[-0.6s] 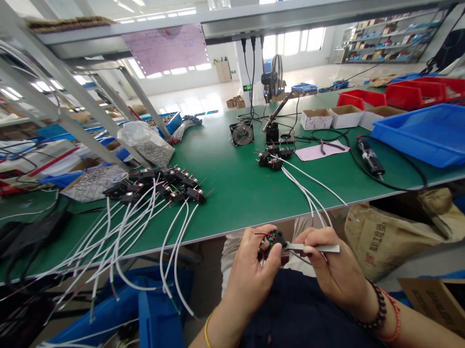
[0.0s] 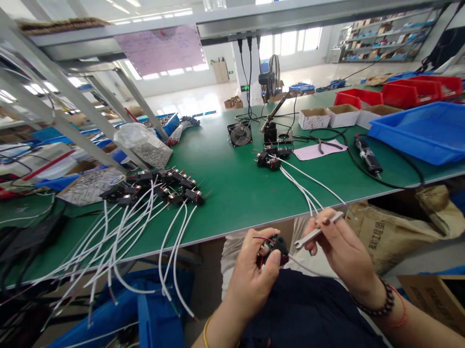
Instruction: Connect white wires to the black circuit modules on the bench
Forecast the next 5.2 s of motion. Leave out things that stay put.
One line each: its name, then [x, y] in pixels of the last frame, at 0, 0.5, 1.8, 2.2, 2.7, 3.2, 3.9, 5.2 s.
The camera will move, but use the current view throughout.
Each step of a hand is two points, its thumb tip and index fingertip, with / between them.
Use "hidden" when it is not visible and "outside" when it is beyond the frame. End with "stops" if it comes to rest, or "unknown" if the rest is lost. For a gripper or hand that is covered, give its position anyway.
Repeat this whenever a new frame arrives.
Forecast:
flat metal wrench: [318, 231] [307, 236] [314, 251] [320, 242] [306, 242] [317, 250] [315, 263] [317, 253]
left hand: [277, 251]/[281, 234] [279, 255]/[282, 237] [279, 256]/[281, 238] [277, 253]/[280, 236] [281, 260]/[284, 242] [280, 259]/[282, 243] [278, 253]/[280, 240] [281, 257]/[284, 244]
right hand: [315, 221]/[310, 236] [309, 219]/[306, 237] [308, 243]/[303, 252] [320, 236]/[314, 247] [309, 222]/[306, 241] [314, 245]/[305, 256] [312, 264]/[304, 265] [316, 249]/[308, 263]

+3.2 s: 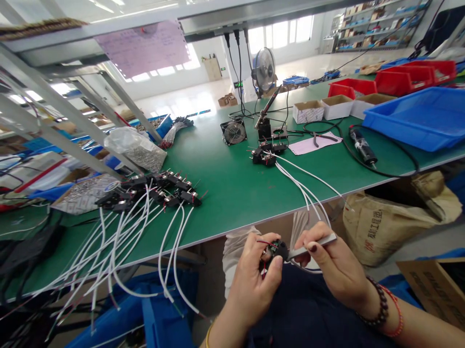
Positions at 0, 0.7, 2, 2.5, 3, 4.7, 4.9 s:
flat metal wrench: [312, 246] [311, 259] [313, 248] [312, 248] [310, 247] hidden [365, 236]
black circuit module with white wire: [275, 254] [272, 251] [274, 254] [273, 254] [272, 254] [172, 184] [172, 184]
black circuit module with white wire: [259, 156] [259, 156] [259, 156] [259, 156] [259, 156] hidden [244, 144]
right hand: [309, 240]/[301, 252] [307, 260]/[300, 261] [311, 245]/[304, 259] [310, 245]/[304, 259] [309, 241]/[302, 256] unknown

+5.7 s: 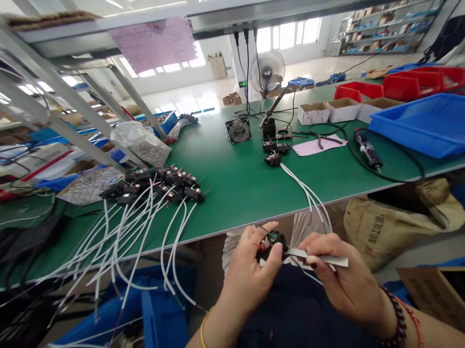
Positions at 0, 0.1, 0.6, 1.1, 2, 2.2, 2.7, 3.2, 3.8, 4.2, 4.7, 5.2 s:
flat metal wrench: [317, 257] [309, 267] [309, 257] [314, 239] [319, 255] [302, 240] [317, 248] [315, 261] [313, 264] [313, 238] [316, 252] [319, 243]
black circuit module with white wire: [272, 245] [271, 243] [271, 243] [274, 248] [277, 248] [284, 256] [280, 252] [278, 250] [277, 250] [279, 253] stops
left hand: [277, 244]/[277, 226] [277, 242]/[276, 228] [277, 242]/[274, 231] [281, 250]/[281, 232] [280, 249]/[278, 233] [286, 260]/[287, 238] [282, 256]/[281, 236] [279, 252]/[278, 235] [279, 251]/[278, 236] [279, 256]/[281, 238] stops
right hand: [313, 259]/[306, 264] [303, 266]/[297, 269] [302, 258]/[298, 260] [303, 232]/[300, 242] [316, 257]/[307, 259] [301, 226]/[299, 244] [309, 242]/[303, 253] [311, 264]/[302, 265] [310, 266]/[302, 269] [315, 224]/[309, 240] [314, 248]/[304, 257] [320, 234]/[310, 249]

